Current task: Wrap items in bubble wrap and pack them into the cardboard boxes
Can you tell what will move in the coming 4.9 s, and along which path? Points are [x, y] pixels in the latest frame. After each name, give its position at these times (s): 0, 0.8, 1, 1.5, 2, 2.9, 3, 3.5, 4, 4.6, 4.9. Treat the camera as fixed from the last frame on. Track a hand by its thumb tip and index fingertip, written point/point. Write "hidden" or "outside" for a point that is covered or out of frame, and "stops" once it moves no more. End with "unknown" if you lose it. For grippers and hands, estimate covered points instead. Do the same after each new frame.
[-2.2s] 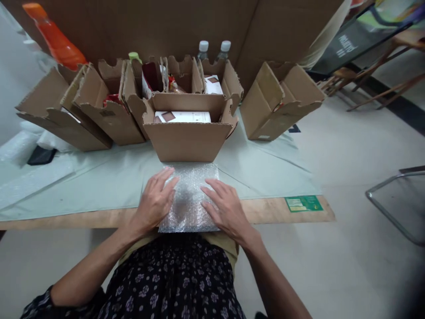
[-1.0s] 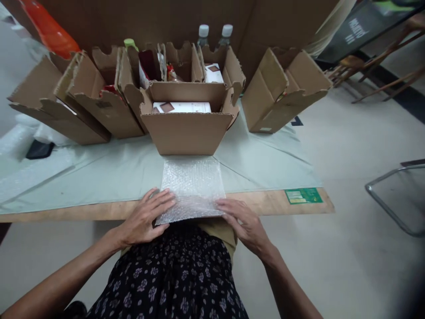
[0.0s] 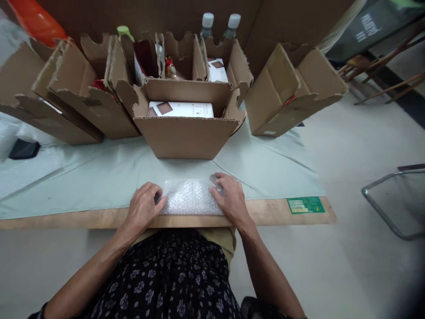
bubble wrap sheet: [190, 197] [179, 194] [177, 204] [179, 200] [179, 194] [182, 190] [180, 187] [184, 199] [233, 95] [219, 109] [217, 109]
left hand: [162, 196]/[158, 198] [151, 234]/[161, 207] [160, 228]/[171, 212] [162, 221]/[168, 214] [167, 205]/[168, 202] [169, 188]/[172, 180] [168, 186]/[170, 176] [172, 202]/[182, 196] [166, 181]/[170, 176] [168, 186]/[175, 181] [168, 184]/[174, 181]
right hand: [212, 184]/[213, 185] [165, 226]/[157, 219] [174, 244]/[169, 222] [184, 229]/[179, 212] [186, 225]/[180, 214] [186, 194]/[190, 177] [184, 191]/[189, 177] [193, 204]/[192, 181] [246, 84]/[251, 74] [219, 108]/[221, 108] [216, 110]/[218, 107]

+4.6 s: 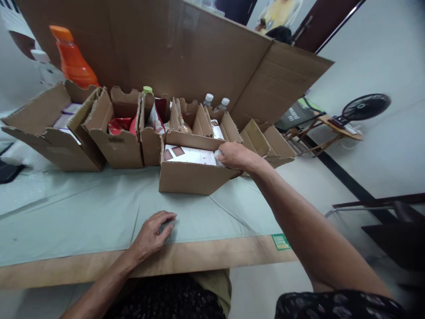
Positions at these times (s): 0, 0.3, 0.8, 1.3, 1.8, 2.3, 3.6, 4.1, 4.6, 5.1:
bubble wrap sheet: [218, 158] [217, 157] [226, 160] [226, 160] [226, 160] [256, 180] [251, 175] [297, 223] [285, 217] [267, 207]
cardboard box with white carton: [195, 167] [195, 167] [195, 167] [201, 170] [199, 169] [214, 188] [209, 193] [270, 209] [267, 196] [261, 186]
left hand: [171, 224]/[176, 218] [172, 222]/[176, 219] [160, 191]/[149, 167] [177, 185]/[168, 161] [181, 180]/[172, 157] [177, 208]/[172, 184] [175, 217]/[156, 186] [232, 191]/[233, 171] [249, 214]/[241, 189] [240, 211]/[236, 190]
right hand: [219, 158]/[219, 156] [216, 158]/[216, 155] [259, 171]/[257, 163] [230, 164]/[219, 168] [221, 185]/[222, 170] [251, 211]/[246, 198] [245, 208]/[243, 188] [262, 246]/[283, 235] [263, 225]/[262, 218] [255, 218]/[254, 216]

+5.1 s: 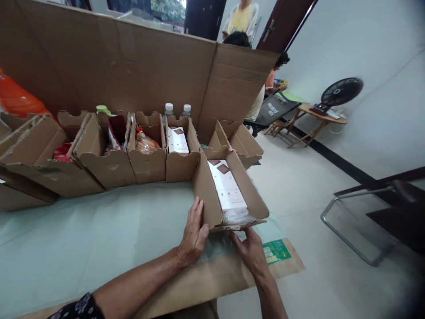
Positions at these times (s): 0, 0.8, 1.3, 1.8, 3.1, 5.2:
bubble wrap sheet: [236, 215] [246, 214] [241, 206] [228, 177] hidden hidden
cardboard box with white carton: [227, 192] [232, 192] [230, 186] [222, 165] [213, 151] [213, 151]
left hand: [206, 225]/[202, 201] [216, 235]/[209, 208] [214, 234]/[209, 207] [208, 224]/[201, 203] [165, 228]/[152, 198] outside
right hand: [227, 229]/[229, 227] [233, 226]/[234, 221] [232, 218]/[233, 214] [210, 201]/[210, 195] [269, 280]/[279, 241] [170, 232]/[174, 221]

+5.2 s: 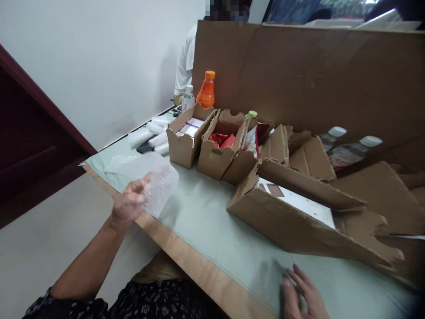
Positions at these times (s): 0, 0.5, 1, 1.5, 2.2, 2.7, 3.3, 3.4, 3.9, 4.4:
bubble wrap strip: [153, 180] [236, 271] [232, 270] [273, 293] [279, 291] [279, 291] [279, 291] [277, 292] [222, 265] [212, 262]
cardboard box with white carton: [299, 217] [299, 217] [299, 217] [299, 217] [291, 215] stops
left hand: [145, 192]/[146, 189] [231, 306]/[247, 286] [223, 236]/[233, 226] [219, 224]/[219, 223] [247, 219]/[246, 189] [216, 224]/[218, 209] [206, 222]/[205, 211] [211, 226]/[209, 218] [203, 187]/[209, 177] [164, 274]/[190, 260]
right hand: [284, 279]/[284, 268] [251, 276]/[264, 255] [216, 314]/[213, 289] outside [316, 209]/[317, 209] outside outside outside/[331, 317] [232, 311]/[228, 287] [214, 295]/[207, 289]

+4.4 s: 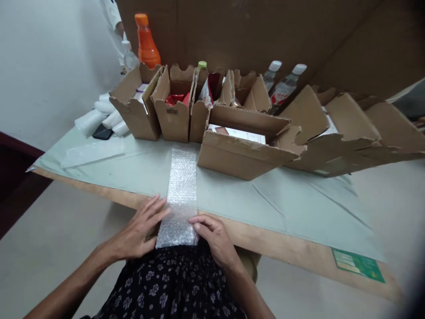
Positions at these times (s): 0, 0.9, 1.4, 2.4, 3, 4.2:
bubble wrap strip: [181, 198] [175, 178] [174, 175] [179, 185] [191, 188] [277, 138]
left hand: [154, 228]/[170, 209] [171, 201]/[172, 184] [169, 193]/[172, 185] [173, 187]/[172, 177] [186, 197]/[190, 191] [203, 197]/[209, 195]
right hand: [193, 223]/[188, 222] [188, 204]/[178, 200] [185, 204]/[178, 197] [186, 200]/[185, 187] [198, 202]/[194, 197] [280, 143]/[272, 145]

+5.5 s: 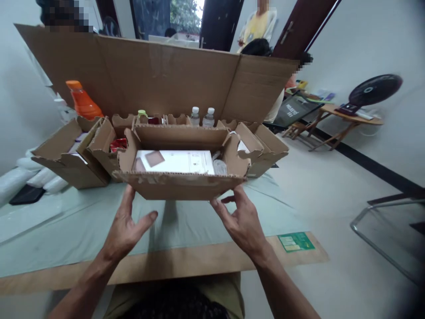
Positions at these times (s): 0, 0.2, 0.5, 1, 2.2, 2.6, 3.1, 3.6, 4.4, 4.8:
bubble wrap strip: [220, 167] [248, 141] hidden hidden [233, 192] hidden hidden hidden hidden hidden
cardboard box with white carton: [183, 167] [214, 147] [191, 132] [197, 149] [226, 170] [218, 152] [211, 139] stops
cardboard box with orange snack packet: [178, 120] [178, 120] [178, 120] [178, 120] [178, 120] [178, 120] [178, 120] [182, 153] [202, 183] [213, 167]
left hand: [159, 205]/[143, 175] [175, 191]/[158, 160] [144, 165]/[143, 148] unknown
right hand: [218, 193]/[220, 182] [248, 179]/[245, 170] [254, 166]/[245, 162] [246, 172]/[239, 163] [231, 203]/[234, 198] [223, 183]/[223, 181] [217, 180]/[213, 176] [193, 162]/[188, 162] [223, 200]/[223, 194] [223, 216]/[222, 210]

